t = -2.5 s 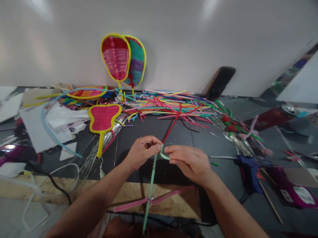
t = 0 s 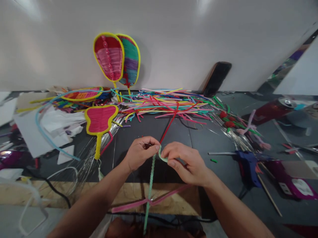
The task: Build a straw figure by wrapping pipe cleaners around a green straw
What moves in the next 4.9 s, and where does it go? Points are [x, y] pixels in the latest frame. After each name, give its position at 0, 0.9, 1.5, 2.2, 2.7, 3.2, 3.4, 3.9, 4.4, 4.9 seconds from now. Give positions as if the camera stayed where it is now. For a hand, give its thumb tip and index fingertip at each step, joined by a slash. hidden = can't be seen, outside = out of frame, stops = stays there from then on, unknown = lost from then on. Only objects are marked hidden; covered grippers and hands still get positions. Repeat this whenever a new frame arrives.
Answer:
green and pink pipe cleaner figure: [152, 180] [151, 178] [149, 178] [149, 179] [151, 186] [151, 181] [155, 184] [161, 181] [165, 186] [166, 190]
left hand: [160, 147]/[160, 149] [159, 145]/[159, 147] [157, 144]/[157, 146] [158, 145]/[158, 147] [163, 153]/[162, 155] [160, 148]/[159, 148] [161, 154]/[162, 151] [160, 141]/[164, 135] [173, 153]/[173, 157] [174, 158]/[171, 163]
right hand: [170, 162]/[169, 166] [182, 141]/[177, 141] [169, 154]/[164, 157] [179, 159]/[176, 161] [174, 129]/[173, 132] [185, 140]/[177, 128] [176, 148]/[167, 144] [177, 149]/[171, 151] [187, 148]/[180, 148] [178, 147]/[178, 147]

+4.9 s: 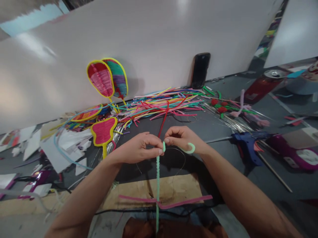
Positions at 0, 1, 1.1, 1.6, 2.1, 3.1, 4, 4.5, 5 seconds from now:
green and pink pipe cleaner figure: [158, 180] [152, 178] [150, 178] [142, 183] [147, 186] [148, 186] [145, 184] [151, 187] [146, 184]
left hand: [163, 151]/[162, 157] [156, 149]/[157, 150] [153, 148]/[154, 149] [142, 147]/[143, 151] [149, 149]/[150, 156] [151, 152]/[156, 155] [148, 153]/[150, 155] [155, 156]/[159, 152] [152, 151]/[156, 151]
right hand: [165, 141]/[167, 142] [160, 146]/[163, 150] [164, 135]/[163, 138] [154, 161]/[156, 161] [158, 161]/[157, 165] [166, 140]/[164, 140] [163, 160]/[170, 163] [161, 157]/[167, 160] [162, 150]/[163, 153]

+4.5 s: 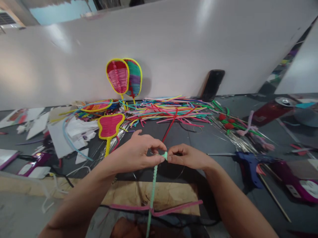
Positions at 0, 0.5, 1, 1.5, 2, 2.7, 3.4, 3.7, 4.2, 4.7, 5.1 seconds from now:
green and pink pipe cleaner figure: [154, 187] [149, 184] [147, 184] [152, 190] [150, 187] [148, 185] [149, 185] [149, 184] [151, 185] [157, 189] [150, 186]
left hand: [162, 158]/[165, 155] [159, 152]/[163, 153] [155, 148]/[156, 151] [159, 155]/[163, 156] [153, 153]/[159, 153] [153, 152]/[157, 152] [155, 151]/[156, 154] [154, 150]/[156, 152] [158, 152]/[160, 155] [166, 155]/[168, 159] [156, 152]/[159, 154]
right hand: [167, 160]/[170, 164] [168, 153]/[168, 156] [157, 159]/[162, 156] [162, 159]/[163, 162] [163, 160]/[160, 164] [171, 173]/[162, 179] [167, 167]/[156, 167] [164, 168]/[155, 170] [177, 150]/[174, 150] [174, 139]/[176, 144] [170, 166]/[176, 169]

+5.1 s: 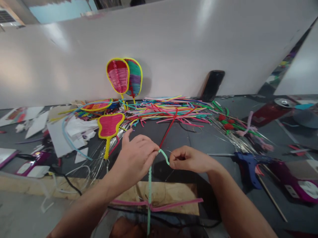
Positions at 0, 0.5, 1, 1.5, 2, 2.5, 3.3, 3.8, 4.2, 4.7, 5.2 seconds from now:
green and pink pipe cleaner figure: [150, 185] [150, 185] [148, 184] [148, 183] [148, 184] [149, 186] [162, 188] [157, 182] [165, 186] [159, 181] [156, 181]
left hand: [156, 152]/[159, 153] [160, 154]/[161, 155] [156, 148]/[157, 149] [154, 147]/[154, 149] [155, 149]/[156, 150] [155, 151]/[161, 152] [172, 155]/[175, 158] [166, 150]/[169, 153] [176, 155]/[179, 160] [168, 151]/[169, 153] [166, 150]/[165, 156]
right hand: [170, 165]/[176, 169] [167, 162]/[172, 166] [170, 145]/[167, 148] [156, 168]/[162, 165] [158, 166]/[163, 170] [161, 164]/[159, 163] [187, 137]/[185, 140] [184, 148]/[182, 151] [182, 145]/[180, 149] [177, 145]/[180, 149] [183, 142]/[176, 141]

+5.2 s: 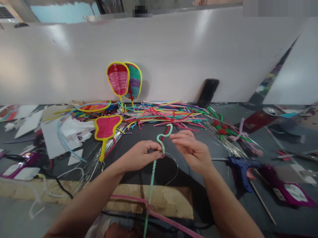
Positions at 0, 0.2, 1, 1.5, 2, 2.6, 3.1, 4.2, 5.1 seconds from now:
green and pink pipe cleaner figure: [152, 184] [155, 184] [149, 181] [147, 182] [135, 174] [136, 182] [146, 184] [130, 176] [129, 168]
left hand: [163, 153]/[161, 158] [167, 156]/[166, 161] [158, 152]/[162, 145] [157, 144]/[157, 148] [138, 133]/[138, 135] [137, 144]/[146, 135] [153, 141]/[161, 135] [135, 144]/[139, 135] [132, 136]/[135, 134]
right hand: [179, 145]/[173, 145] [169, 149]/[162, 146] [163, 152]/[164, 157] [167, 146]/[163, 150] [181, 134]/[178, 132] [152, 175]/[151, 169] [148, 168]/[153, 179] [131, 161]/[136, 168] [144, 147]/[144, 148]

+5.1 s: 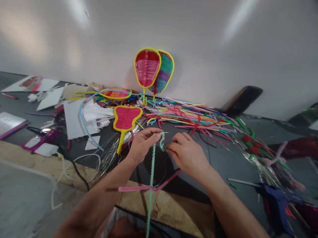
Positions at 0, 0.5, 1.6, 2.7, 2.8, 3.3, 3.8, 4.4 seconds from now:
green and pink pipe cleaner figure: [153, 169] [153, 168] [155, 170] [158, 175] [158, 175] [158, 177] [157, 174] [155, 171]
left hand: [161, 135]/[162, 133] [162, 136]/[163, 133] [167, 142]/[170, 136] [169, 146]/[171, 142] [170, 148]/[172, 142] [170, 151]/[175, 147] [168, 147]/[172, 144] [166, 141]/[168, 136]
right hand: [169, 149]/[167, 149] [173, 147]/[164, 149] [192, 143]/[179, 146] [182, 136]/[180, 138] [182, 135]/[181, 138] [175, 138]/[177, 143] [172, 144]/[171, 153] [176, 149]/[177, 151]

